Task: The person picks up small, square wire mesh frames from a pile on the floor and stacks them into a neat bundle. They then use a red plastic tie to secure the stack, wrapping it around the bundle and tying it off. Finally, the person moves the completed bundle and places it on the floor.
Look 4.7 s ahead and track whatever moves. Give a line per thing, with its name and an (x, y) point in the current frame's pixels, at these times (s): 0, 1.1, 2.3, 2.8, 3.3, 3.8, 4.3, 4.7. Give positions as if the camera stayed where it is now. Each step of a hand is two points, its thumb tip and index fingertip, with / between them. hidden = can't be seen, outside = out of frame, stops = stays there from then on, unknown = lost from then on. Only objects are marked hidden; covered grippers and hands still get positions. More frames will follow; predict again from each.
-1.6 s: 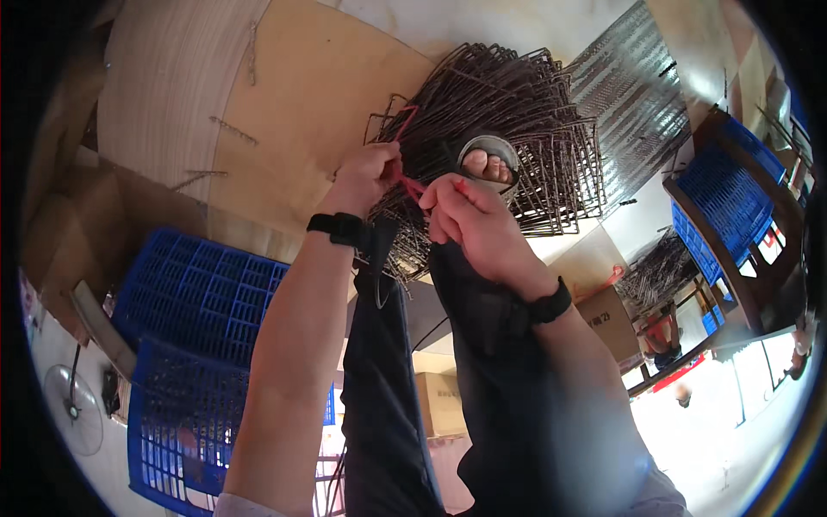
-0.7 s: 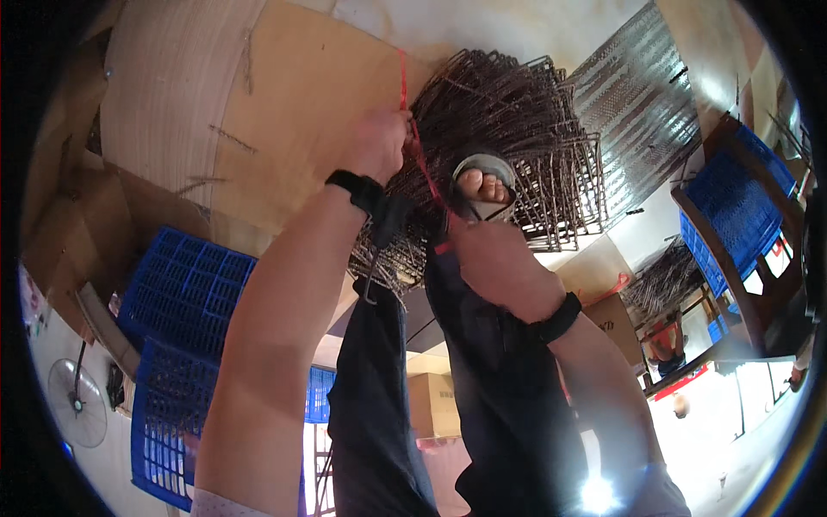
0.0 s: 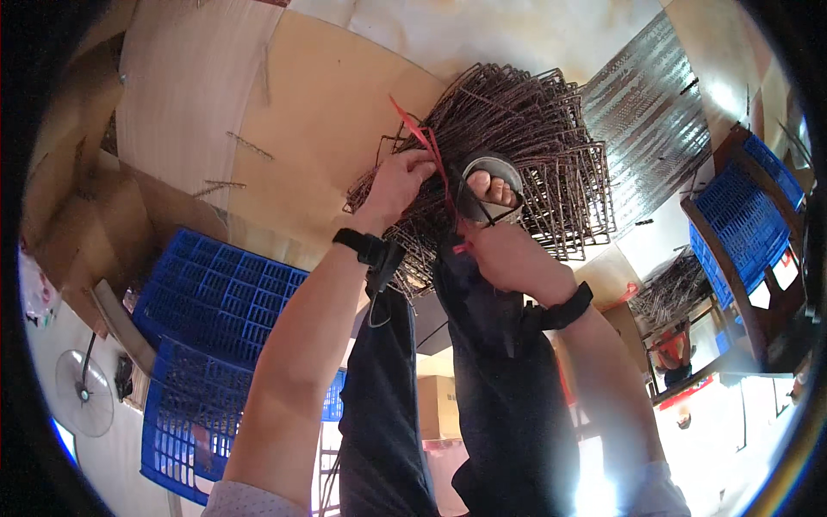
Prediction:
red plastic tie: (437, 158) (435, 145) (434, 164) (426, 165) (447, 156) (444, 165) (450, 168) (447, 172)
left hand: (435, 162)/(436, 158) (437, 155)/(439, 164) (440, 174)/(448, 176) (439, 182)/(448, 177) (444, 176)/(448, 162) (440, 171)/(436, 168) (443, 182)/(441, 181) (439, 222)/(439, 204)
right hand: (477, 249)/(472, 238) (489, 243)/(480, 237) (448, 273)/(453, 260) (461, 188)/(467, 183) (457, 144)/(453, 148) (459, 160)/(451, 164) (468, 146)/(462, 142) (454, 114)/(462, 111)

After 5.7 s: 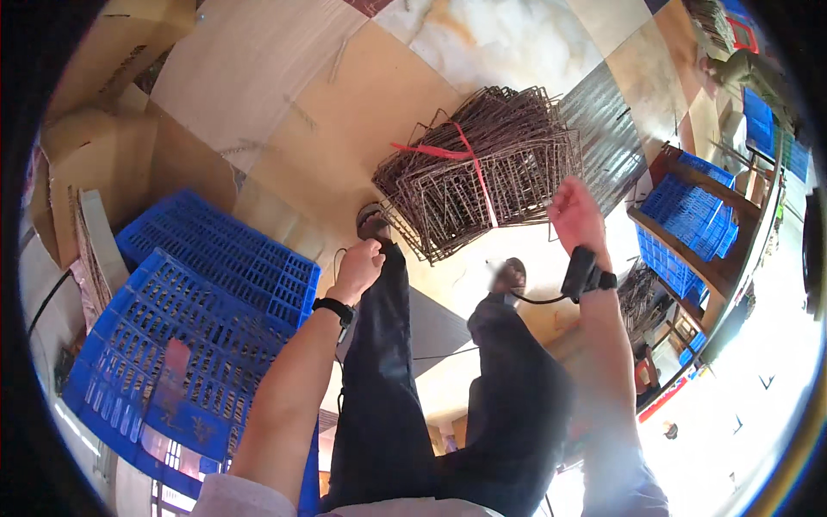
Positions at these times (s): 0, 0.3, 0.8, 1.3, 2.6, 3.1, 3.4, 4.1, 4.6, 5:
bunch of small beige sticks: (240, 147) (240, 147) (240, 147) (256, 147) (336, 52) (367, 120) (384, 40) (395, 7) (523, 81) (558, 225)
left hand: (380, 256)/(377, 248) (366, 255)/(366, 261) (285, 196)/(284, 203) (278, 157)/(274, 162) (327, 71)/(322, 69) (362, 141)/(353, 136) (376, 64)/(366, 63) (395, 27)/(394, 25) (513, 116)/(508, 109) (539, 252)/(533, 248)
right hand: (569, 183)/(562, 182) (500, 193)/(499, 186) (486, 120)/(493, 111) (497, 131)/(504, 132) (478, 133)/(483, 136) (464, 135)/(471, 142) (462, 135)/(467, 143) (452, 160)/(460, 158) (520, 149)/(495, 125) (527, 242)/(526, 226)

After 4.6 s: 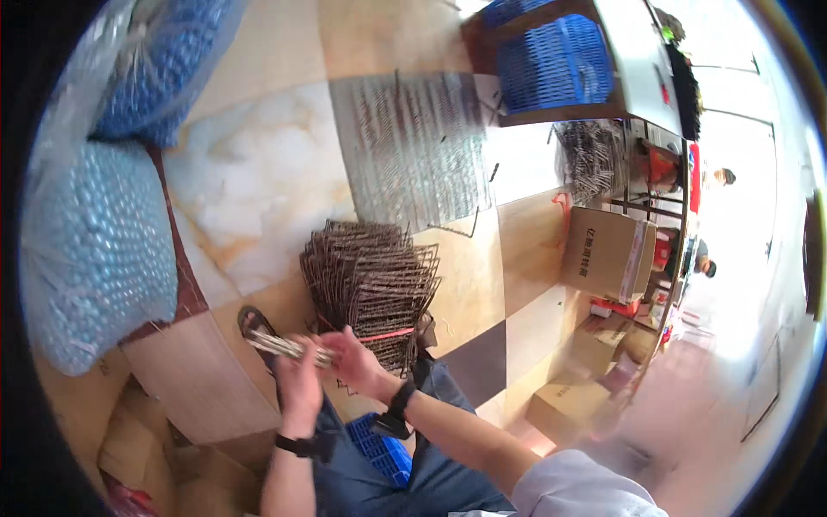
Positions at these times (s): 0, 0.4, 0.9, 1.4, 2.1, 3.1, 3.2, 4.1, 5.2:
bunch of small beige sticks: (287, 348) (413, 388) (510, 409) (623, 496) hidden outside outside hidden hidden
left hand: (314, 347)/(308, 345) (424, 384)/(418, 385) (480, 389)/(477, 392) (570, 436)/(558, 435) unknown
right hand: (348, 326)/(319, 338) (421, 360)/(404, 368) (492, 419)/(473, 426) (537, 465)/(527, 462) (683, 448)/(644, 458) outside outside outside (580, 308)/(577, 303)

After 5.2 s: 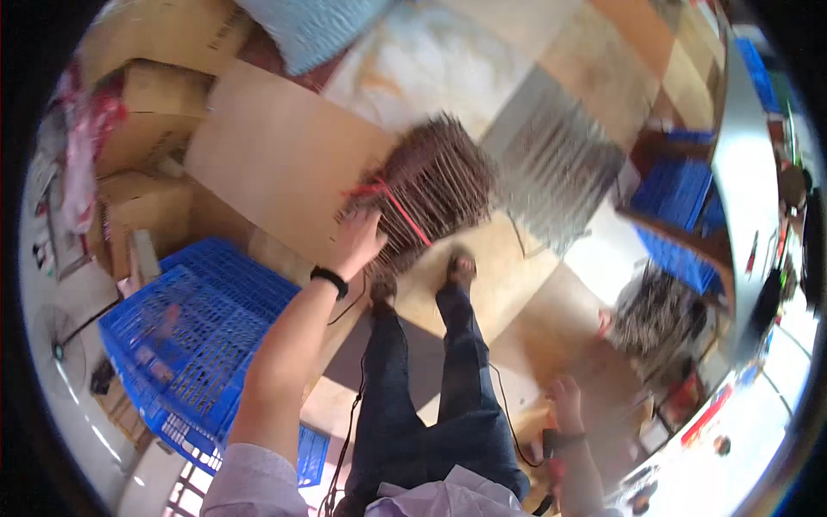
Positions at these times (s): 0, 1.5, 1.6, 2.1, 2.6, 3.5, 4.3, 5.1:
bundle of dark brown wire frames: (420, 191) (372, 132) (371, 137) (351, 124) stops
red plastic tie: (390, 198) (353, 173) (366, 181) (335, 156) (326, 140) stops
left hand: (381, 238)/(376, 216) (326, 138)/(327, 130) (354, 166)/(356, 161) (327, 177)/(316, 136) (314, 280)/(307, 282) (256, 70)/(249, 75) outside unknown
right hand: (554, 382)/(554, 378) outside outside (602, 459)/(609, 451) (585, 409)/(594, 396) (708, 32)/(703, 26) unknown

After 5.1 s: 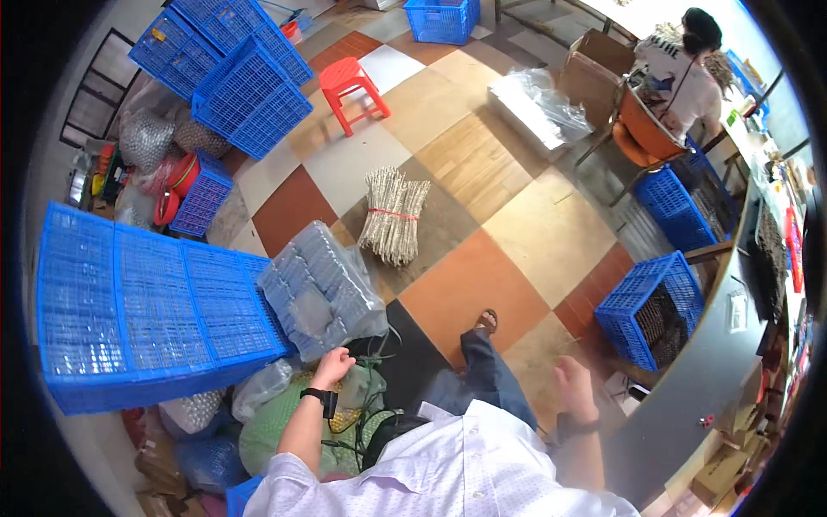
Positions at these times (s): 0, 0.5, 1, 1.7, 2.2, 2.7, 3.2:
bundle of beige wire frames: (393, 216) (393, 216) (389, 221) (402, 208) (406, 185) (479, 194) (685, 387)
left hand: (354, 360)/(346, 350) (380, 243)/(385, 250) (375, 236)/(389, 242) (388, 232)/(382, 234) (376, 191)/(378, 175) (488, 123)/(478, 137) (719, 405)/(719, 399)
right hand: (557, 371)/(560, 360) (572, 377)/(575, 374) (562, 379)/(562, 386) (518, 390)/(521, 391) (443, 445)/(443, 445) (453, 473)/(452, 473) (533, 507)/(533, 503)

